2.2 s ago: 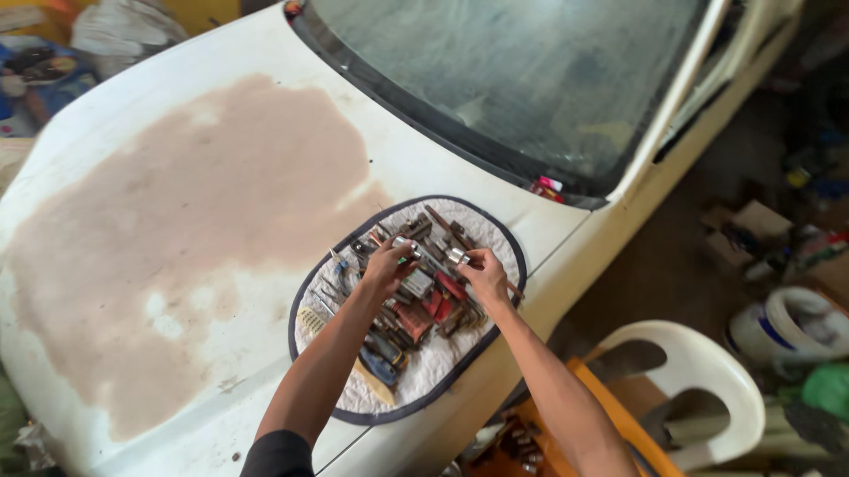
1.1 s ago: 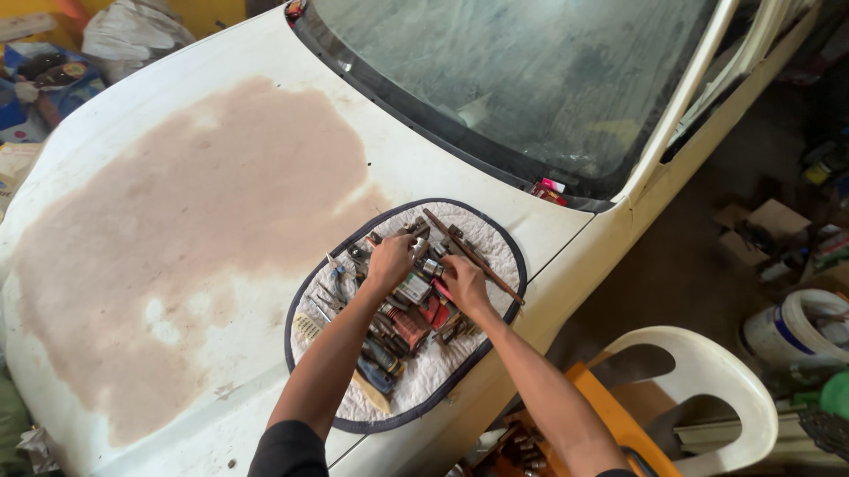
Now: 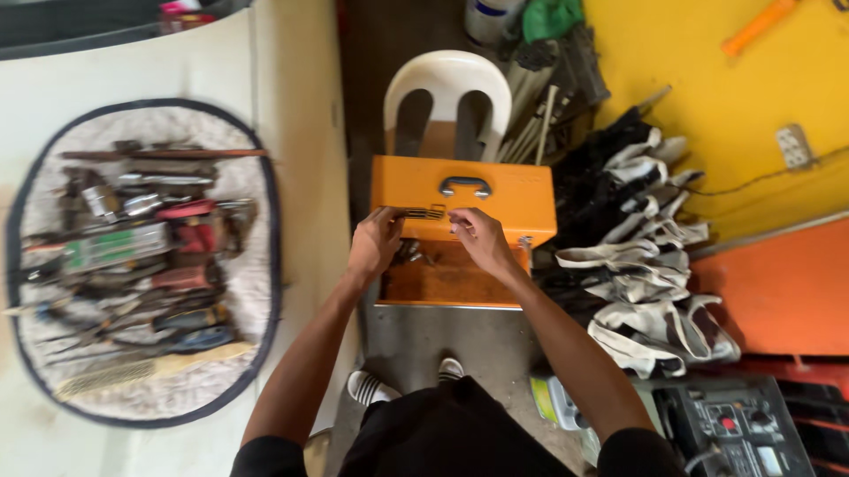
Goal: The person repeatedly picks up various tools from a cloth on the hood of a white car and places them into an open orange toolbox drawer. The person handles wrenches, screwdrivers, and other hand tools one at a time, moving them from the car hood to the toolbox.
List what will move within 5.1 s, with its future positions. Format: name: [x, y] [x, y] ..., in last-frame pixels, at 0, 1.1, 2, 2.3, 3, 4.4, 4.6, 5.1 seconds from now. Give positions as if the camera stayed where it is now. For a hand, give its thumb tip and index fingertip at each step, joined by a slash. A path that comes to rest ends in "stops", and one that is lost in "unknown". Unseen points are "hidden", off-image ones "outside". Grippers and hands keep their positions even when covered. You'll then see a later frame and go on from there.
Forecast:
bunch of small chrome sockets: hidden [430, 249] [430, 249] [430, 249] [434, 254] [344, 254] [278, 266] [146, 268]
small dark socket bits: hidden hidden [448, 256] [451, 270] [456, 262] [377, 246] [325, 249] [252, 244]
left hand: [401, 220]/[402, 212] [417, 279]/[416, 279] [424, 268]/[421, 269] [440, 272]/[435, 273] [431, 266]/[432, 263] [355, 267]/[341, 257] [293, 278]/[278, 265] [158, 276]/[140, 270]
right hand: [454, 225]/[452, 212] [460, 261]/[452, 254] [447, 257]/[450, 251] [451, 260]/[447, 263] [453, 260]/[451, 262] [377, 236]/[372, 242] [320, 241]/[317, 245] [243, 237]/[242, 240]

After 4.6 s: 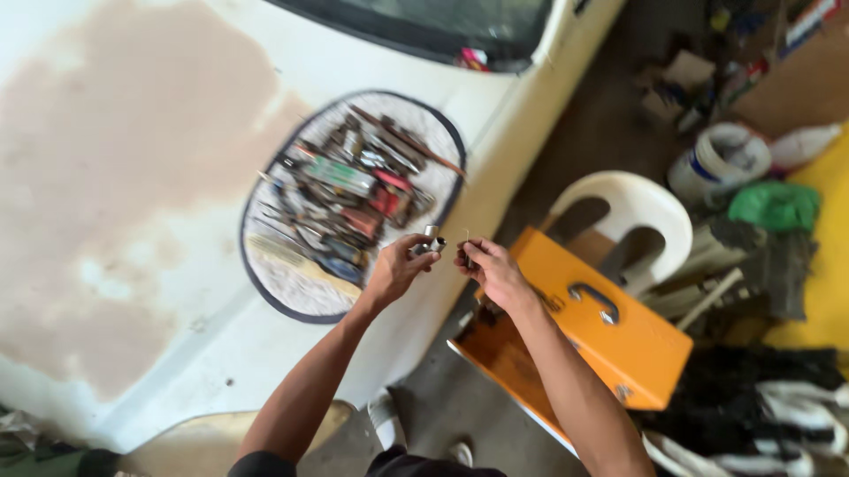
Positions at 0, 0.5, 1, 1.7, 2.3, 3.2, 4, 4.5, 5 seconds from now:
bunch of small chrome sockets: [432, 240] [355, 179] [333, 155] [334, 153] [330, 130] stops
small dark socket bits: [467, 254] [420, 214] [387, 149] [366, 136] hidden hidden hidden hidden hidden
left hand: [435, 256]/[429, 240] [357, 189]/[349, 178] [345, 167]/[339, 159] [351, 166]/[334, 153] [345, 173]/[339, 163] [467, 208]/[473, 191] [468, 324]/[464, 324] [465, 328]/[467, 327] [485, 309]/[487, 295]
right hand: [469, 246]/[464, 248] [418, 205]/[415, 207] [385, 156]/[387, 154] [381, 149]/[370, 138] [399, 156]/[394, 140] [483, 213]/[478, 192] [515, 340]/[518, 332] [494, 335]/[499, 319] [498, 320]/[492, 312]

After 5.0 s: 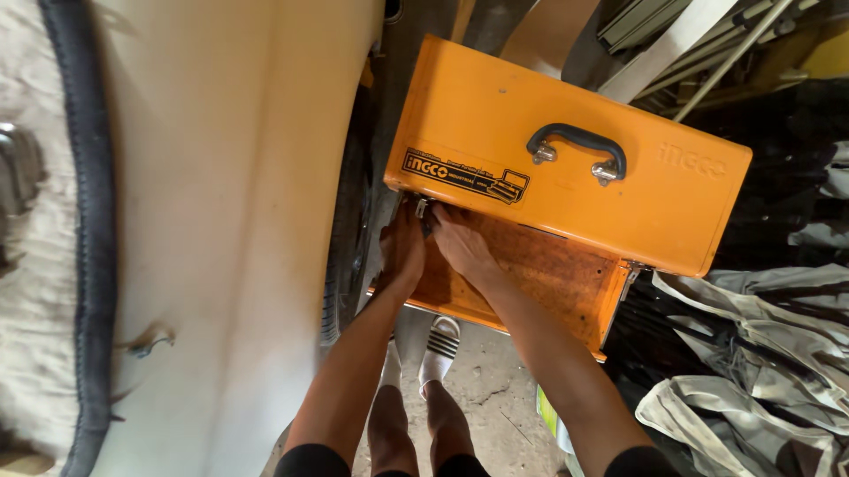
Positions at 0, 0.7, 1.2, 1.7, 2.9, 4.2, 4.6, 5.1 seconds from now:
small steel socket: [421, 208] [411, 207] [449, 257] [297, 307] outside outside outside hidden
bunch of tarnished sockets: [430, 219] [448, 240] [489, 286] [374, 455] hidden outside outside outside
left hand: [414, 220]/[411, 194] [422, 203]/[407, 190] [445, 269]/[450, 257] [288, 327]/[328, 303] outside outside outside outside
right hand: [441, 230]/[430, 218] [449, 249]/[456, 240] [478, 279]/[470, 273] [368, 394]/[391, 345] outside outside outside outside

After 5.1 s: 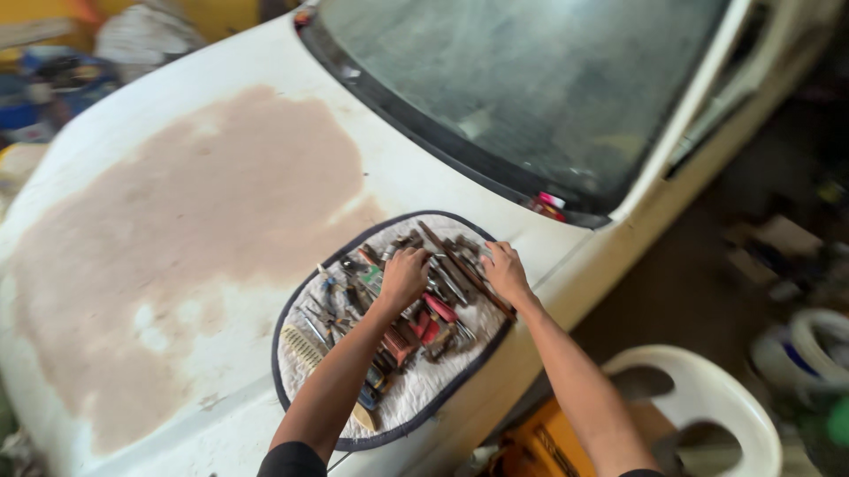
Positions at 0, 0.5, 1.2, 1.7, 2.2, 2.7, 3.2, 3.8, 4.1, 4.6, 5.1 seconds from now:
dark metal extension bar: hidden hidden hidden hidden hidden hidden [478, 449] [485, 464] [491, 462] [530, 459] [523, 415]
dark socket adapter: hidden hidden hidden hidden hidden hidden [497, 456] [504, 464] [509, 469] outside [554, 420]
left hand: [427, 264]/[428, 255] [505, 335]/[514, 328] outside/[492, 476] [468, 469]/[475, 456] [470, 468]/[480, 454] [473, 472]/[475, 475] [480, 454]/[476, 442] [484, 457]/[486, 460] [494, 457]/[493, 459] [531, 465]/[533, 450] [526, 429]/[536, 404]
right hand: [483, 257]/[487, 243] [517, 339]/[520, 327] outside outside/[498, 476] [502, 453]/[506, 431] [492, 466]/[487, 453] [493, 456]/[495, 446] [498, 470]/[504, 459] [506, 474]/[512, 465] outside/[548, 475] [551, 432]/[553, 414]

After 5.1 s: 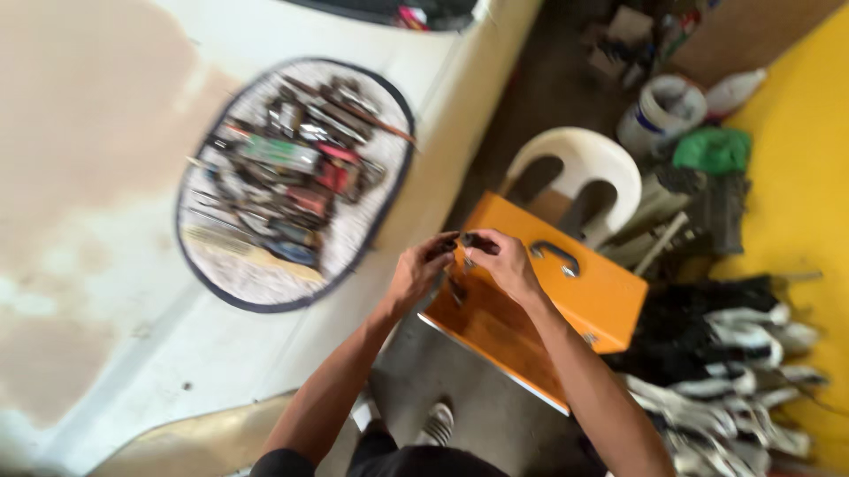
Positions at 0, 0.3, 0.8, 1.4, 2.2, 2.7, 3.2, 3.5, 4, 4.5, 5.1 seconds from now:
dark metal extension bar: [443, 248] [376, 218] [315, 204] [317, 196] [319, 111] [317, 111] hidden hidden hidden hidden hidden
dark socket adapter: [470, 241] [397, 216] [340, 200] [339, 189] [351, 116] [354, 122] hidden hidden hidden hidden hidden
left hand: [449, 256]/[452, 235] [378, 227]/[382, 207] [317, 215]/[317, 200] [320, 205]/[316, 190] [330, 118]/[325, 113] [324, 120]/[328, 113] [370, 180]/[374, 175] [416, 240]/[422, 234] [454, 315]/[454, 310] [446, 326]/[447, 322] [456, 305]/[454, 302]
right hand: [469, 251]/[468, 238] [401, 221]/[395, 203] [341, 210]/[336, 192] [344, 196]/[330, 180] [356, 124]/[350, 109] [363, 128]/[356, 117] [395, 188]/[395, 178] [444, 255]/[446, 244] [485, 343]/[483, 339] [470, 341]/[471, 330] [467, 316]/[468, 306]

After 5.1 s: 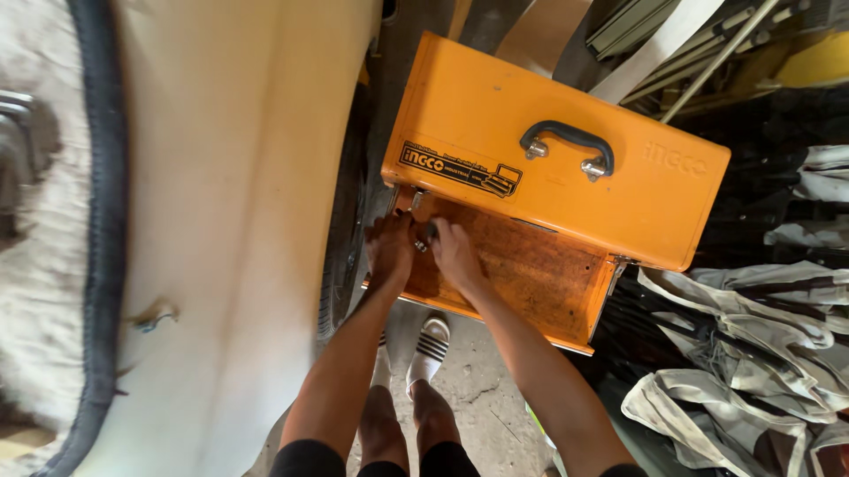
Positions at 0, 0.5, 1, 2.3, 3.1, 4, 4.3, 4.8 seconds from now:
short dark metal bit: [402, 220] [391, 264] outside hidden hidden hidden hidden hidden
slim steel socket: [424, 237] [433, 253] [400, 358] hidden outside hidden hidden hidden
left hand: [412, 228]/[409, 222] [406, 251]/[403, 234] [365, 337]/[382, 292] outside outside unknown
right hand: [434, 240]/[434, 222] [434, 251]/[440, 235] [436, 303]/[447, 264] outside outside outside outside [392, 356]/[407, 256]

